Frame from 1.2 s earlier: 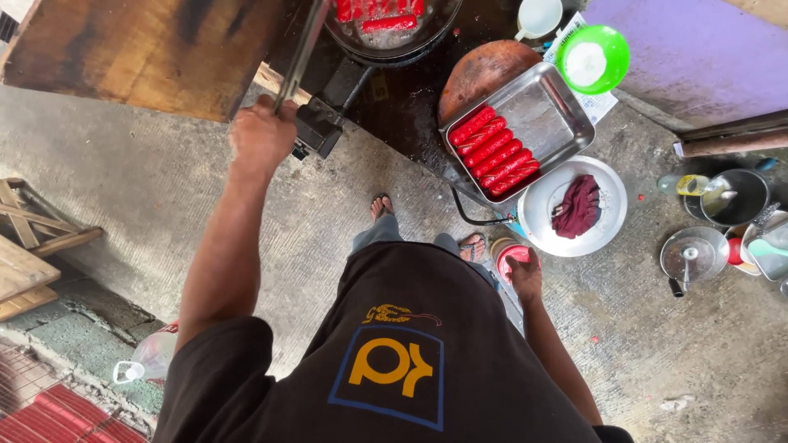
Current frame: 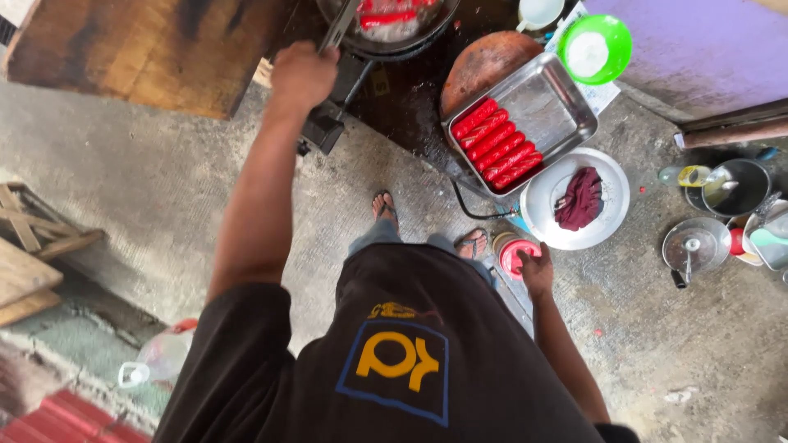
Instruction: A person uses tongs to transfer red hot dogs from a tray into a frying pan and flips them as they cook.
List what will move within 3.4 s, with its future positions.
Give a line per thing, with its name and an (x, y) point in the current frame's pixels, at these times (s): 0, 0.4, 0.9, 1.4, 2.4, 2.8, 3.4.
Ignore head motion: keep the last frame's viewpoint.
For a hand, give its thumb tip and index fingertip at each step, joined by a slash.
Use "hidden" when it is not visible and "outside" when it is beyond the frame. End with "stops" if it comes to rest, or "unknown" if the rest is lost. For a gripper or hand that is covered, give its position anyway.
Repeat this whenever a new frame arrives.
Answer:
metal tongs: (340, 25) (337, 40) (330, 63) (317, 53) (336, 46) (338, 47) (360, 53)
left hand: (333, 49)/(327, 67) (319, 77)/(297, 78) (292, 106)/(270, 110) (289, 88)/(245, 95) (334, 96)/(313, 106) (332, 90)/(314, 103) (352, 98)/(326, 111)
right hand: (518, 248)/(542, 241) (509, 261)/(529, 249) (513, 245)/(540, 237) (504, 269)/(528, 263) (512, 264)/(537, 256) (522, 273)/(544, 267) (520, 271)/(544, 263)

